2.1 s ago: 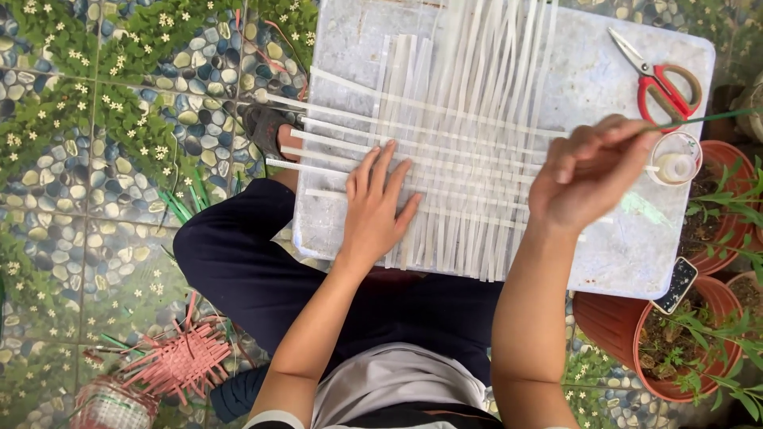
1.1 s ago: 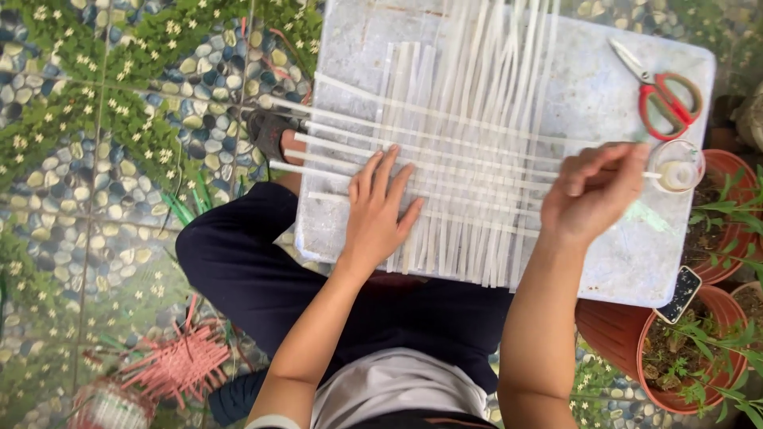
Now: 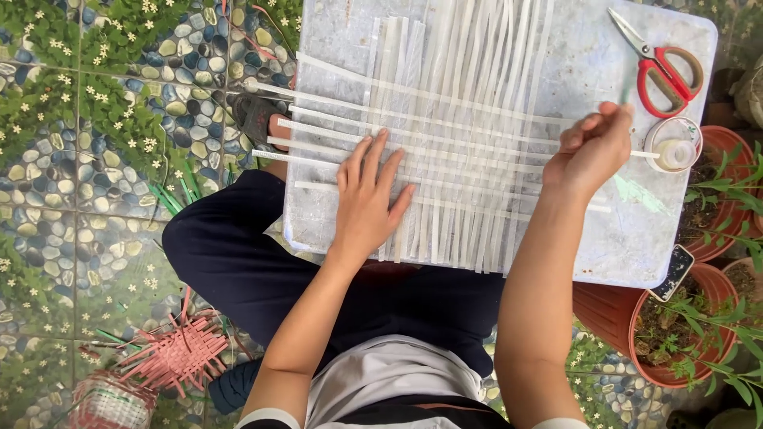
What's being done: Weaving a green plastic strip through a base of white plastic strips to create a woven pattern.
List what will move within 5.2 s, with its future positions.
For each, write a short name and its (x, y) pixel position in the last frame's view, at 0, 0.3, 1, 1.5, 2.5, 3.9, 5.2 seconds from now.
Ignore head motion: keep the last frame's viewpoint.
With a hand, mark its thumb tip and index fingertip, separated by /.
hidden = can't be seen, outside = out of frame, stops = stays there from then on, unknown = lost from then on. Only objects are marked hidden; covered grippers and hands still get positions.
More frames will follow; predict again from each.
green plastic strip: (627, 74) (585, 42) (719, 81) (676, 95) (571, 33) hidden (544, 15)
right hand: (625, 106)/(601, 110) (564, 101)/(548, 122) (624, 96)/(590, 102) (646, 97)/(614, 102) (610, 57)/(586, 85) outside/(715, 214) (582, 68)/(551, 97)

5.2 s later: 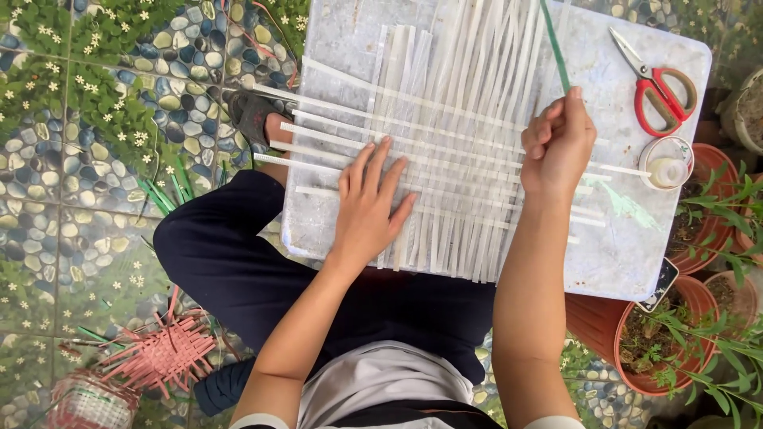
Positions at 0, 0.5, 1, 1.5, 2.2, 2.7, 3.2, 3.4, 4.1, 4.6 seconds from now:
green plastic strip: (552, 36) (678, 78) (553, 43) (637, 88) (617, 54) (574, 48) (606, 68) (626, 71) (596, 90) (637, 169)
right hand: (587, 89)/(554, 116) (626, 109)/(588, 105) (607, 92)/(566, 109) (618, 101)/(581, 102) (633, 96)/(596, 100) (595, 97)/(563, 117) (591, 99)/(558, 119) (600, 107)/(562, 121) (585, 122)/(555, 136) (562, 220)/(545, 209)

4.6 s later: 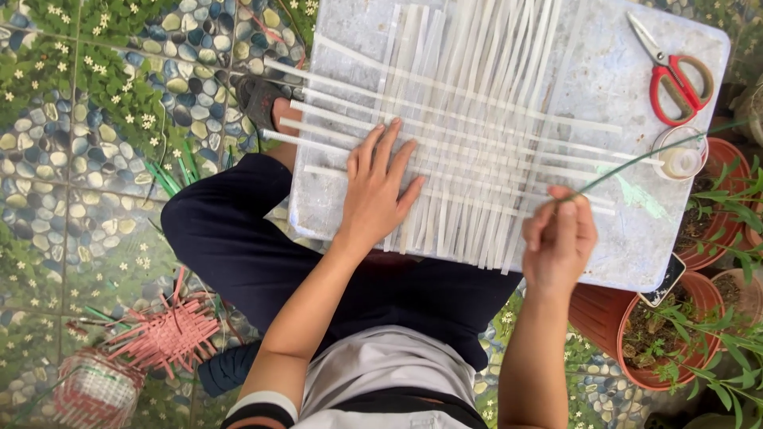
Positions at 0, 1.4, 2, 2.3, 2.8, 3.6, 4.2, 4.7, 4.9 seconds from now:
green plastic strip: (652, 153) (498, 227) (556, 225) (479, 207) (500, 225) (580, 234) (662, 278) (546, 252) (532, 232)
right hand: (573, 204)/(556, 193) (563, 300)/(556, 295) (561, 297)/(558, 291) (546, 290)/(541, 283) (556, 293)/(552, 286) (614, 315)/(608, 315) outside (572, 148)/(583, 166) (554, 145)/(558, 161)

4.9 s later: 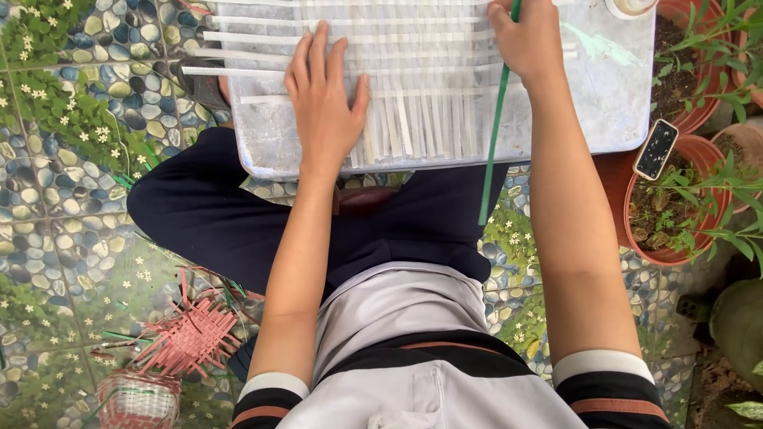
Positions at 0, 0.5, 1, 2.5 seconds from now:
green plastic strip: (498, 110) (515, 130) (507, 136) (401, 75)
left hand: (363, 75)/(346, 44) (364, 75)/(349, 48) (366, 74)/(350, 45) (365, 73)/(330, 29)
right hand: (496, 5)/(504, 18) (513, 25)/(494, 31) (502, 34)/(483, 50) (462, 131)/(453, 121)

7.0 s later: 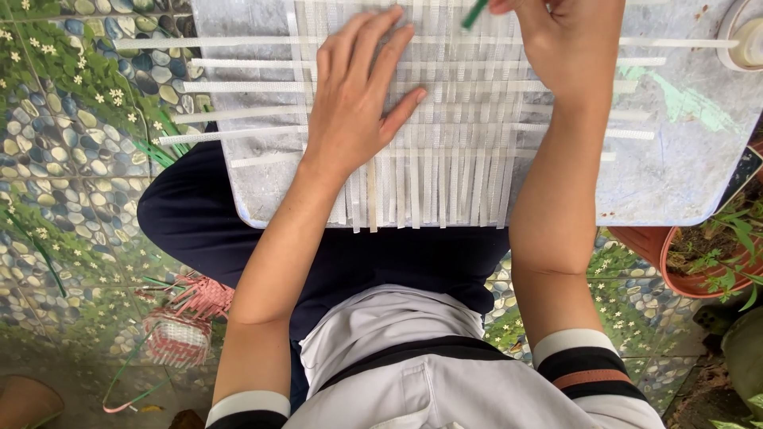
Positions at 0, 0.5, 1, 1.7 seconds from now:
left hand: (427, 86)/(407, 29) (424, 76)/(377, 1) stops

